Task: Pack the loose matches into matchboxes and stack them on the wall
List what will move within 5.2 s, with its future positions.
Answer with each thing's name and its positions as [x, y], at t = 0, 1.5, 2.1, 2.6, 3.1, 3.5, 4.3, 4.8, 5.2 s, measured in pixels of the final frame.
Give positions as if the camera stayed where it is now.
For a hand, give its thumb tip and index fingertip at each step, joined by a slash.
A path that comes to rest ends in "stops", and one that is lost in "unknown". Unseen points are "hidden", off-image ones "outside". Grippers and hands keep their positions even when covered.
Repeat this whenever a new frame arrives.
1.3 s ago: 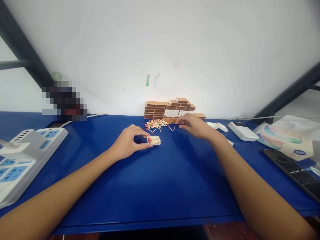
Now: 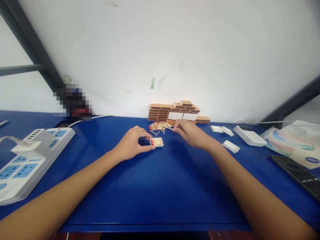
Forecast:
matchbox tray full of matches: [157, 142] [157, 146] [158, 142] [158, 144] [155, 136] [153, 135] [150, 133] hidden hidden
brown matchbox sleeve: [203, 118] [203, 118] [203, 118] [203, 118] [219, 103] [164, 132] [155, 133] [153, 101] [164, 103]
left hand: [155, 148]/[153, 140] [158, 152]/[155, 145] [155, 147]/[153, 139] [157, 149]/[156, 141] [152, 141]/[151, 134] [151, 140]/[151, 131] [153, 141]/[150, 131] [152, 104]/[150, 101] [162, 105]/[159, 102]
right hand: [174, 130]/[175, 133] [159, 145]/[162, 149] [196, 113]/[197, 115] [212, 113]/[213, 117] [221, 105]/[221, 110] [166, 127]/[172, 135] [158, 138]/[157, 144] [176, 121]/[174, 122] [200, 108]/[200, 116]

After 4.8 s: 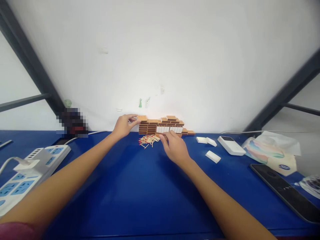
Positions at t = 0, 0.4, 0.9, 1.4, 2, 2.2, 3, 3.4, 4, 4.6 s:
brown matchbox sleeve: [142, 118] [152, 119] stops
white matchbox tray: [213, 157] [213, 157] [208, 159] [149, 161] [146, 163] [146, 164] [144, 163] stops
pile of loose red-tipped matches: [149, 140] [149, 140] [149, 140] [149, 140] [146, 140] [146, 141] [154, 148] stops
left hand: [141, 121]/[140, 118] [150, 121]/[148, 118] [134, 146]/[135, 143] [146, 165]/[146, 153] [146, 169]/[146, 162] [146, 170]/[146, 163] [144, 167]/[144, 161] stops
right hand: [161, 136]/[161, 136] [182, 124]/[183, 130] [203, 159]/[207, 155] [149, 160]/[146, 153] [150, 141]/[152, 142] [149, 141]/[145, 138] [160, 139]/[159, 140] [156, 137]/[153, 137] [159, 136]/[156, 137] [161, 137]/[163, 139]

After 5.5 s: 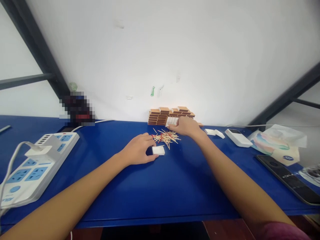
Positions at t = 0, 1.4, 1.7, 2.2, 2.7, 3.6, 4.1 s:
right hand: [168, 125]/[177, 127] [176, 127]/[174, 125] [176, 132]/[173, 128] [175, 125]/[173, 123] [180, 134]/[180, 134] [175, 139]/[177, 140] [176, 137]/[178, 140]

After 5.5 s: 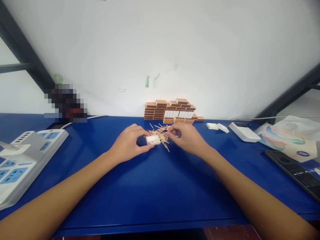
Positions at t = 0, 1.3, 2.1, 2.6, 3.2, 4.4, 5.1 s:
white matchbox tray: [153, 140] [155, 144] [155, 146] [155, 145] [155, 146] [156, 148] [157, 151]
left hand: [153, 144]/[150, 137] [156, 150]/[152, 142] [155, 151]/[152, 143] [155, 152]/[152, 143] [155, 151]/[154, 145] [156, 155]/[155, 145] [157, 156]/[156, 149]
right hand: [165, 134]/[168, 137] [162, 140]/[164, 144] [159, 146]/[160, 147] [161, 146]/[164, 148] [153, 151]/[158, 151] [161, 142]/[157, 142] [155, 147]/[156, 148]

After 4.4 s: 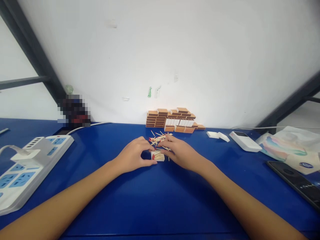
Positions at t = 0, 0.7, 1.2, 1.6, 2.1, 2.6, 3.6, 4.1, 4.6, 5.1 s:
white matchbox tray: [158, 156] [159, 160] [156, 150] [154, 148] [157, 155] stops
left hand: [158, 163]/[157, 154] [158, 164]/[158, 158] [155, 155]/[156, 142] [154, 153]/[151, 146] [157, 162]/[156, 153] [157, 162]/[156, 153] [156, 160]/[154, 151] [155, 158]/[154, 150] [156, 161]/[155, 154] [156, 161]/[155, 152]
right hand: [162, 151]/[158, 150] [157, 155]/[157, 156] [161, 144]/[160, 146] [167, 163]/[169, 165] [171, 140]/[172, 143] [166, 145]/[170, 146] [168, 144]/[169, 143] [170, 143]/[172, 146] [161, 152]/[159, 151] [166, 156]/[169, 158]

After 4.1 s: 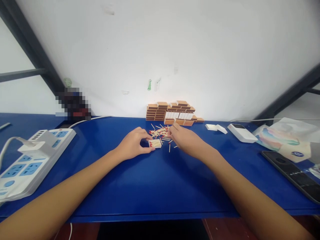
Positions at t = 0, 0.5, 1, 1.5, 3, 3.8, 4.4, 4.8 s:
right hand: [169, 135]/[171, 137] [161, 143]/[159, 143] [165, 147]/[168, 149] [158, 146]/[158, 148] [168, 142]/[170, 145] [169, 141]/[170, 145] [175, 140]/[176, 142] [168, 142]/[169, 144]

